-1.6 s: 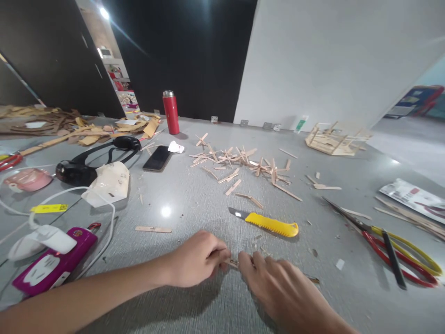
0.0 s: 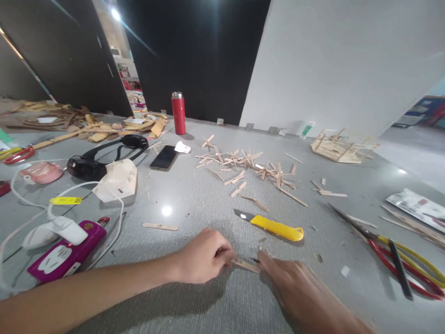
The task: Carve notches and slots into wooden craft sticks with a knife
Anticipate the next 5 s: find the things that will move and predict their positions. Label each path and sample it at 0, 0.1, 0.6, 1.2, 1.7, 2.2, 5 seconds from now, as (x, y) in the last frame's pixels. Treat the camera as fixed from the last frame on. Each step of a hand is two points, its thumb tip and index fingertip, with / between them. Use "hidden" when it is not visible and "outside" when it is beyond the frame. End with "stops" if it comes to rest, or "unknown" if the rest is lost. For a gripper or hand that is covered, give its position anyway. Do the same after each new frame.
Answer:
slotted wooden craft stick: (240, 263) (240, 263) (238, 262) (238, 262) (238, 264) (237, 263) (243, 237)
left hand: (235, 254)/(227, 276) (236, 254)/(227, 275) (234, 254)/(227, 275) (234, 254)/(227, 276) (234, 253)/(228, 277) (232, 255)/(225, 275) (227, 237)/(232, 263)
right hand: (280, 278)/(259, 274) (282, 280)/(255, 269) (271, 277)/(251, 273) (271, 276)/(251, 273) (273, 278)/(250, 268) (262, 270)/(254, 278) unknown

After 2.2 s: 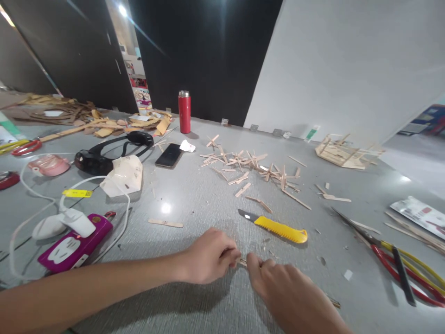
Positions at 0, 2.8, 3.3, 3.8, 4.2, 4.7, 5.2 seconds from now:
slotted wooden craft stick: (242, 263) (252, 237) (244, 239) (240, 239) (234, 231) (233, 232) (237, 235)
slim gold craft knife: (291, 283) hidden hidden hidden (252, 261) (254, 260) (262, 265)
left hand: (237, 254)/(230, 274) (237, 236)/(241, 262) (232, 242)/(233, 267) (233, 247)/(234, 264) (228, 234)/(223, 252) (229, 234)/(222, 253) (232, 237)/(225, 255)

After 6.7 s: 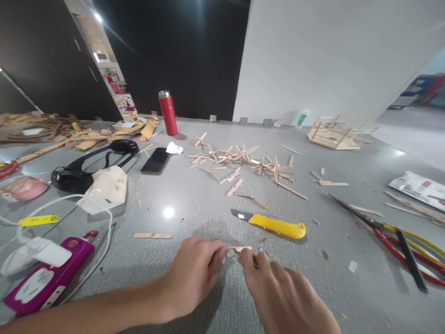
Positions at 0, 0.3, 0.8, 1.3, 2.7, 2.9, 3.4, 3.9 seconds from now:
slotted wooden craft stick: (232, 249) (231, 246) (220, 233) (225, 231) (227, 236) (229, 240) (231, 245) (229, 250)
slim gold craft knife: (273, 278) (270, 275) (286, 262) (309, 242) hidden hidden hidden (264, 268)
left hand: (224, 249)/(214, 269) (223, 244)/(214, 266) (216, 232)/(210, 254) (215, 235)/(219, 265) (218, 239)/(218, 270) (221, 244)/(222, 274) (221, 248)/(221, 276) (226, 251)/(214, 275)
right hand: (270, 278)/(249, 263) (278, 281)/(256, 267) unknown

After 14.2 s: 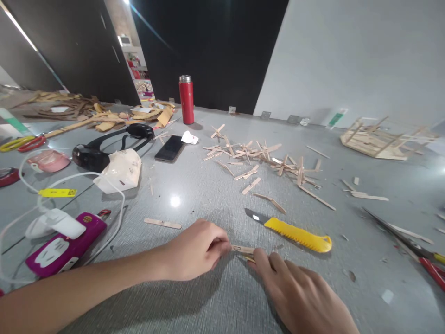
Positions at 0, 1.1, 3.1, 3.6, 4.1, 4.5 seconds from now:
slotted wooden craft stick: (238, 249) (239, 260) (254, 257) (235, 267) (238, 270) (237, 271)
slim gold craft knife: (282, 276) (283, 292) hidden (290, 287) (314, 296) (286, 286)
left hand: (229, 245)/(218, 268) (231, 254)/(212, 264) (237, 259)/(235, 280) (227, 262)/(209, 273) (228, 262)/(211, 276) (230, 262)/(208, 270)
right hand: (266, 269)/(258, 260) (287, 292)/(260, 277) unknown

